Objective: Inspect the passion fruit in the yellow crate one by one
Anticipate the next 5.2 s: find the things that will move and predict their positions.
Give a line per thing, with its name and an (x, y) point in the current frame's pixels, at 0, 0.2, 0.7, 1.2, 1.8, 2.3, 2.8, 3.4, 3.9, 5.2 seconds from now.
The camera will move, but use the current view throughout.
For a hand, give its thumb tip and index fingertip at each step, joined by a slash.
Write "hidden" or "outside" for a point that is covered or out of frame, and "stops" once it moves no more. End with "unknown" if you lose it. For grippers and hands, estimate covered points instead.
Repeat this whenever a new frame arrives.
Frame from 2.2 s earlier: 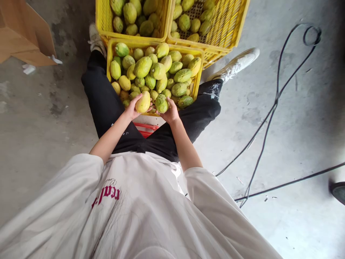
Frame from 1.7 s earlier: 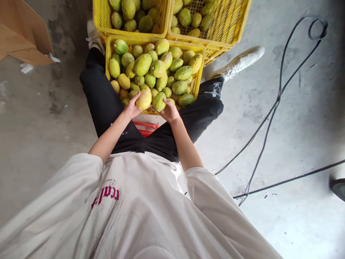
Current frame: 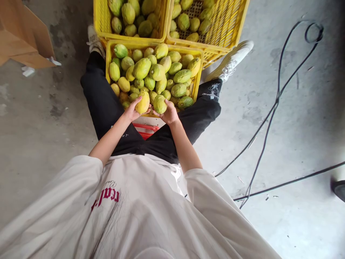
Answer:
left hand: (140, 95)/(144, 95) (141, 94)/(144, 93) (140, 96)/(144, 93) (142, 95)/(144, 95) (139, 96)/(141, 95) (132, 93)/(144, 94) (134, 94)/(142, 92) (137, 95)/(141, 93) (140, 99)/(143, 94) (137, 96)/(143, 93)

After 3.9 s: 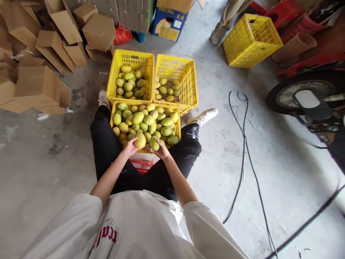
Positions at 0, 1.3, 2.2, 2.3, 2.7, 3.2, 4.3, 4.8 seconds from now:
yellow oval passion fruit: (140, 140) (139, 140) (139, 140) (141, 140) (140, 144) (138, 146) (139, 78) (139, 78)
green passion fruit: (154, 143) (152, 141) (153, 141) (152, 141) (150, 144) hidden (163, 80) (163, 80)
left hand: (137, 137)/(139, 133) (135, 135)/(140, 132) (136, 136)/(140, 132) (138, 137)/(140, 132) (140, 139)/(142, 139) (137, 140)/(141, 141) (133, 115)/(134, 114) (138, 144)/(134, 136)

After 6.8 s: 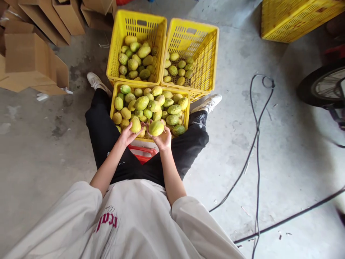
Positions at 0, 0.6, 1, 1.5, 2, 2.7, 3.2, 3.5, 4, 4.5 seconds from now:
left hand: (132, 122)/(135, 118) (130, 120)/(136, 116) (134, 121)/(138, 119) (132, 121)/(137, 117) (132, 121)/(138, 117) (136, 121)/(137, 115) (139, 120)/(138, 115) (135, 121)/(140, 116) (136, 120)/(138, 119) (132, 119)/(134, 121)

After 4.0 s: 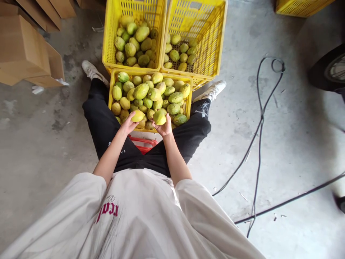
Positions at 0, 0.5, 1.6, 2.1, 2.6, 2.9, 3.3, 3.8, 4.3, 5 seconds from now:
small yellow passion fruit: (137, 116) (133, 119) (137, 118) (136, 111) (145, 99) (141, 103) (146, 97) stops
yellow-green passion fruit: (160, 117) (158, 117) (156, 118) (149, 126) (161, 108) (168, 101) (161, 98) stops
left hand: (136, 110)/(137, 109) (132, 110)/(134, 112) (137, 108)/(140, 103) (138, 103)/(142, 100) (149, 88)/(151, 87) (145, 92)/(144, 91) (150, 85)/(150, 84) (150, 94)/(149, 90) (153, 94)/(151, 90) (156, 97)/(149, 90)
right hand: (163, 108)/(158, 111) (162, 111)/(160, 112) (159, 105)/(152, 110) (147, 125)/(135, 119) (161, 97)/(150, 99) (169, 87)/(164, 93) (163, 90)/(162, 89) (162, 94)/(162, 88) (156, 97)/(160, 88) (157, 95)/(159, 85)

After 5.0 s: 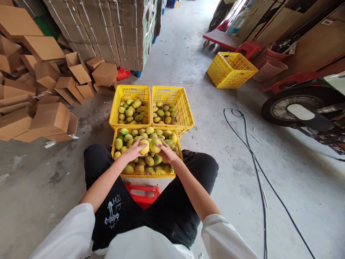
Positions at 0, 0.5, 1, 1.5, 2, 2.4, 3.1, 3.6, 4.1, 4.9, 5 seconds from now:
small yellow passion fruit: (144, 147) (145, 145) (143, 142) (144, 144) (144, 141) (146, 145) (145, 143) (146, 146) (144, 159) (141, 169) (141, 168)
yellow-green passion fruit: (156, 145) (157, 143) (157, 141) (157, 143) (156, 142) (158, 143) (157, 142) (158, 143) (152, 159) (133, 116) (133, 116)
left hand: (151, 146)/(146, 140) (150, 144)/(146, 138) (145, 139)/(145, 132) (148, 141)/(146, 135) (146, 139)/(144, 135) (147, 141)/(146, 137) (150, 142)/(147, 134) (146, 141)/(147, 137) (149, 166)/(145, 159) (141, 178)/(143, 170) (142, 178)/(143, 171)
right hand: (152, 145)/(153, 136) (153, 146)/(154, 133) (154, 144)/(156, 130) (156, 146)/(154, 133) (156, 141)/(154, 135) (155, 142)/(154, 136) (155, 139)/(154, 136) (153, 142)/(156, 136) (145, 156)/(150, 155) (154, 135)/(149, 136) (150, 144)/(146, 146)

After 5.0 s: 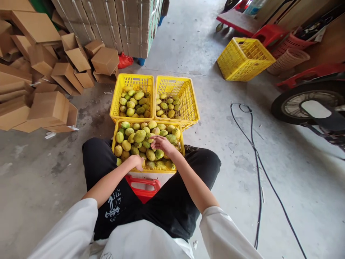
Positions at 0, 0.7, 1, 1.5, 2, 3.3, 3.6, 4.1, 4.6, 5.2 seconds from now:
small yellow passion fruit: (142, 163) (173, 110) (185, 103) hidden hidden hidden hidden hidden hidden hidden
large light green passion fruit: (140, 136) (140, 136) (140, 136) (140, 136) (140, 137) (149, 142) (147, 144) (147, 144) (146, 143) (148, 145)
blemished yellowish passion fruit: (150, 137) (150, 137) (150, 137) (150, 137) (150, 137) (161, 145) stops
left hand: (143, 173)/(143, 166) (176, 114)/(172, 108) (162, 109)/(164, 98) (140, 143)/(143, 131) (142, 145)/(145, 130) (156, 137)/(156, 134) (147, 137)/(152, 140) (155, 136)/(154, 138) (144, 137)/(149, 140) (156, 137)/(153, 133)
right hand: (151, 138)/(147, 140) (156, 157)/(153, 158) (155, 158)/(153, 157) (156, 160)/(154, 158) (157, 144)/(154, 139) (155, 133)/(153, 138) (160, 138)/(152, 139) (155, 138)/(151, 141) (159, 141)/(153, 138) (156, 134)/(155, 135)

